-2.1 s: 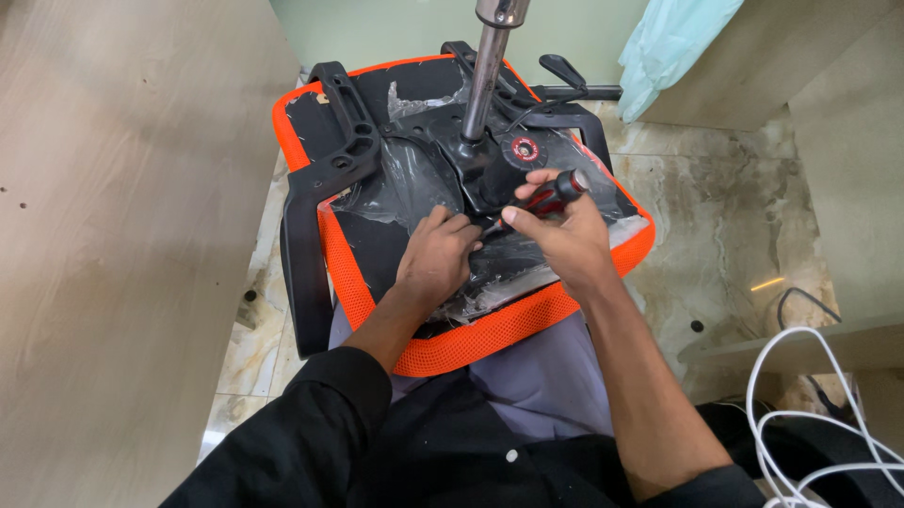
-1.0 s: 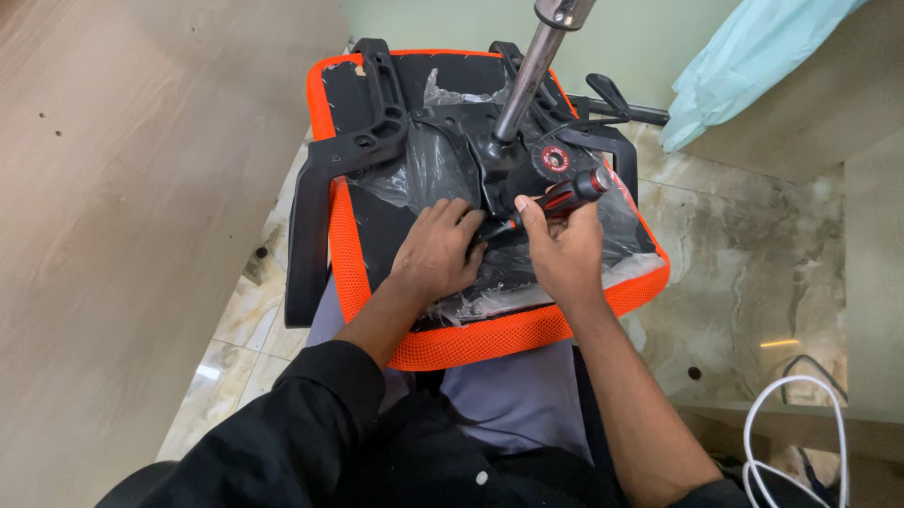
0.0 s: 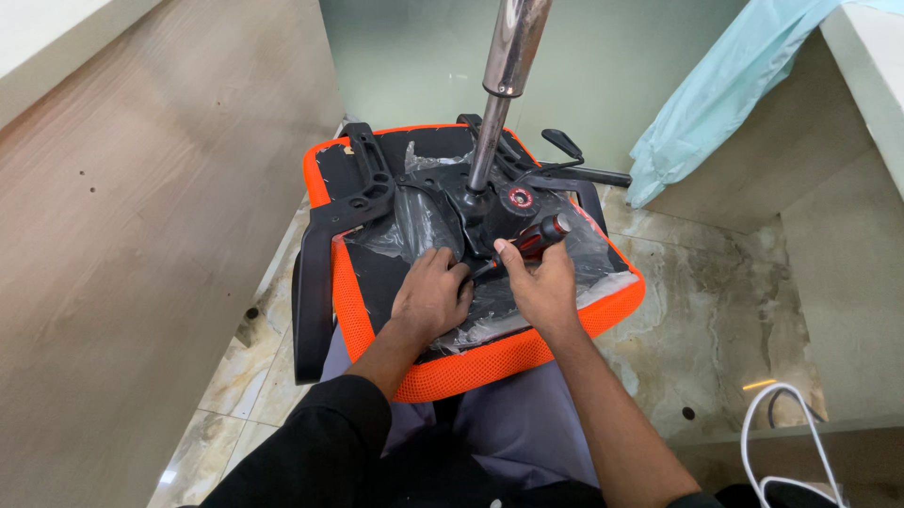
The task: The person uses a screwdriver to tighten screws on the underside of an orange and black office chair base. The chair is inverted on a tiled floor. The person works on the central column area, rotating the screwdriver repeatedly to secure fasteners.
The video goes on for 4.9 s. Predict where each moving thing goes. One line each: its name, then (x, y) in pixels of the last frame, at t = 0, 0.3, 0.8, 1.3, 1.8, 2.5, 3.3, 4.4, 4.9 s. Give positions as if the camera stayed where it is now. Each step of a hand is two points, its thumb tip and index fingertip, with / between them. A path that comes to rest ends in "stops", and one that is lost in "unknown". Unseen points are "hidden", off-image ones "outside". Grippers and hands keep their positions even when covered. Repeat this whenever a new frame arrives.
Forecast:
red and black screwdriver: (528, 243) (531, 242) (531, 243) (526, 238) (520, 236) (521, 240) (512, 230) (519, 237) (601, 251)
left hand: (468, 287)/(465, 274) (468, 288)/(465, 275) (467, 287)/(465, 274) (468, 287)/(464, 275) (466, 287)/(464, 274) (472, 284)/(465, 273) (473, 281)/(464, 273) (471, 281)/(471, 276) (486, 279)/(461, 236)
right hand: (501, 245)/(517, 242) (502, 245)/(523, 246) (503, 242)/(524, 241) (503, 249)/(518, 227) (491, 245)/(508, 225) (482, 254)/(497, 247) (491, 250)/(498, 224) (504, 250)/(519, 211) (580, 233)/(596, 233)

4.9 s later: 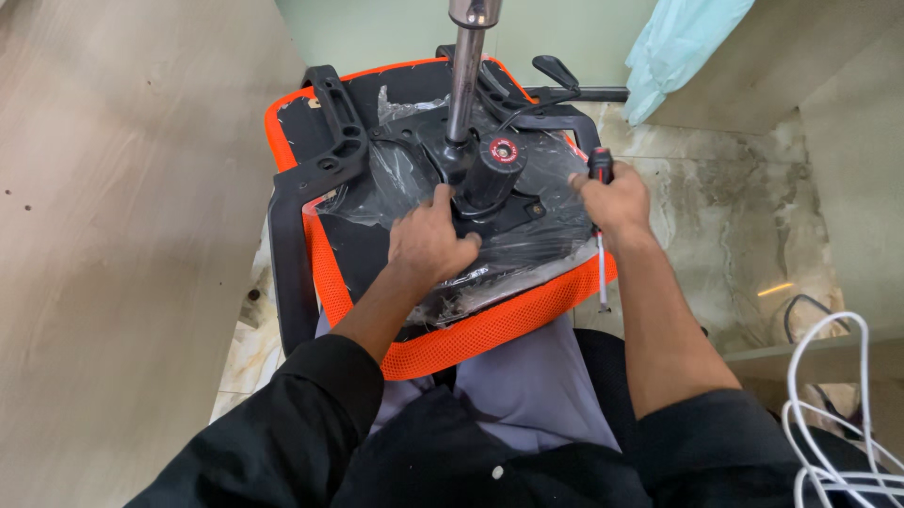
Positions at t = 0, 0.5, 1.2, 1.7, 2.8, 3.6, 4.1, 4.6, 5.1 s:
red and black screwdriver: (600, 198) (598, 201) (536, 244) (499, 269) (462, 290) (494, 199) (447, 153) (449, 152) (421, 160)
orange and black office chair: (445, 205) (445, 202) (396, 202) (378, 218) (375, 221) stops
left hand: (474, 240)/(445, 194) (505, 234)/(450, 178) (417, 194)/(379, 184) (381, 187)/(349, 192) (376, 206)/(355, 182) (441, 246)/(450, 238) (413, 250)/(415, 234) (409, 250)/(413, 238) (401, 248)/(403, 233)
right hand: (576, 179)/(595, 177) (574, 213)/(604, 199) (506, 263)/(545, 241) (472, 287)/(514, 271) (434, 313)/(484, 304) (457, 208)/(486, 221) (429, 166)/(445, 132) (425, 176)/(439, 152) (405, 187)/(412, 159)

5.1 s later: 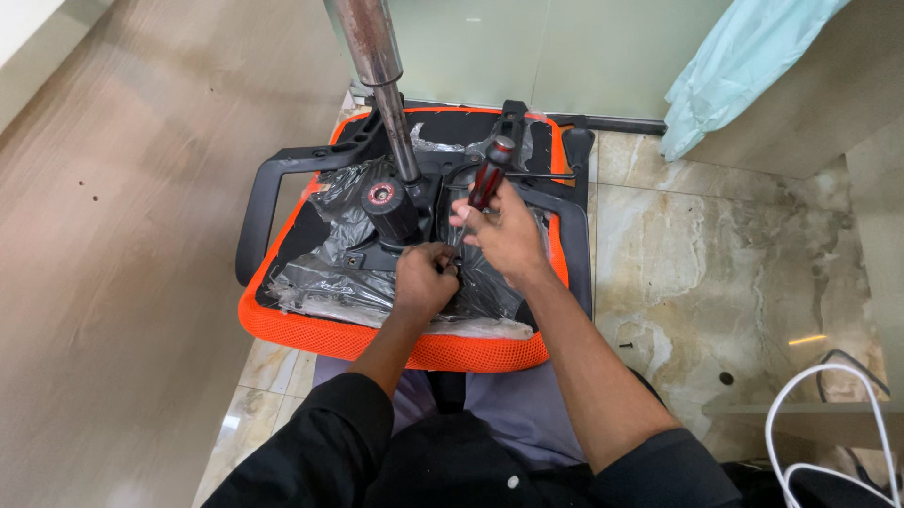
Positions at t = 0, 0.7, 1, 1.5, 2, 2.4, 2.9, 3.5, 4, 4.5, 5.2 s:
red and black screwdriver: (483, 186) (503, 198) (512, 207) (503, 212) (501, 208) (504, 208) (500, 210) (500, 208) (498, 210) (493, 205) (500, 212)
right hand: (465, 211)/(474, 184) (483, 215)/(490, 189) (478, 215)/(506, 191) (475, 223)/(496, 206) (480, 226)/(488, 199) (480, 222)/(494, 194) (473, 219)/(490, 209) (480, 225)/(488, 194) (474, 218)/(484, 200) (478, 220)/(485, 191) (470, 218)/(495, 215)

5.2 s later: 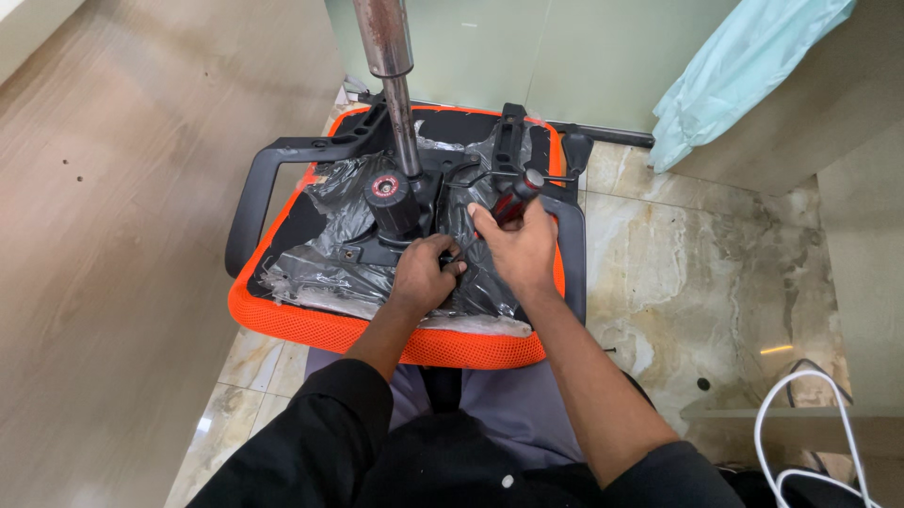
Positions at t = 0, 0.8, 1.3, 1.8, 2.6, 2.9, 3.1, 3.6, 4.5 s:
right hand: (476, 214)/(500, 211) (483, 213)/(495, 191) (482, 218)/(492, 191) (487, 219)/(491, 188) (484, 208)/(503, 214) (471, 219)/(484, 199) (478, 213)/(494, 208) (476, 207)/(497, 204) (486, 216)/(508, 218)

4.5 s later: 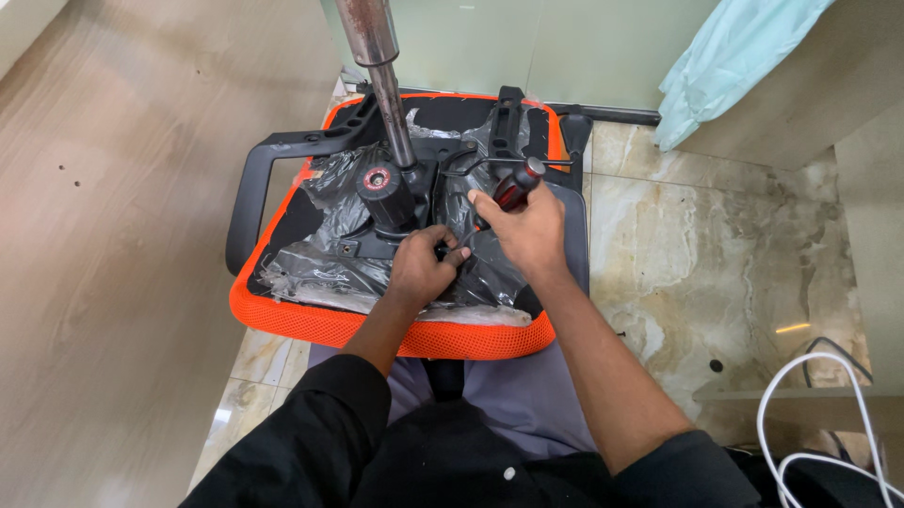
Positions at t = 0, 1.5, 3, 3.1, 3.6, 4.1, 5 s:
red and black screwdriver: (506, 196) (505, 194) (489, 187) (487, 188) (498, 193) (503, 191) (491, 189)
right hand: (479, 203)/(503, 204) (479, 201)/(500, 197) (469, 207)/(474, 171) (463, 205)/(470, 173) (469, 198)/(486, 182) (474, 198)/(495, 192) (462, 205)/(485, 192)

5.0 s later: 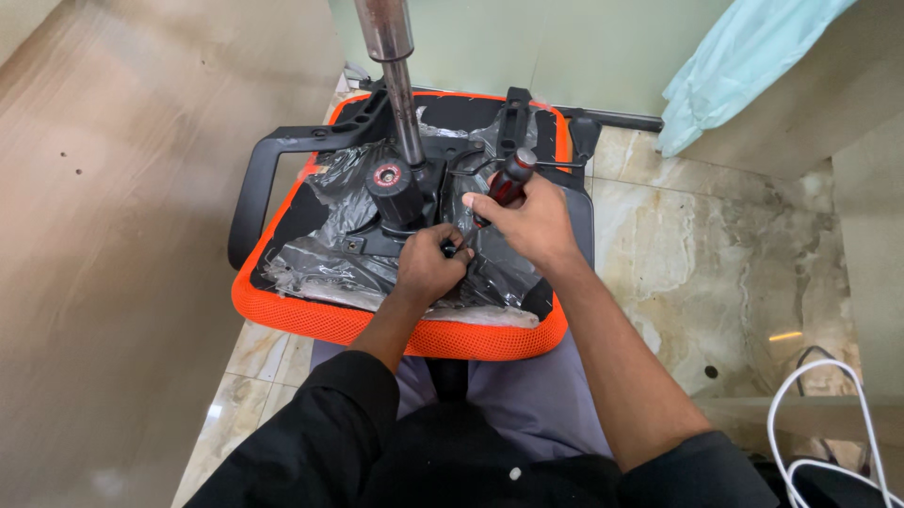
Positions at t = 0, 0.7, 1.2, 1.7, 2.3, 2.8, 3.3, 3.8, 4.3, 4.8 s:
right hand: (473, 206)/(495, 194) (472, 202)/(477, 182) (467, 203)/(475, 180) (485, 204)/(490, 176) (467, 200)/(477, 179) (467, 198)/(479, 178) (474, 195)/(483, 177) (480, 203)/(484, 175) (483, 204)/(487, 175) (473, 200)/(494, 182)

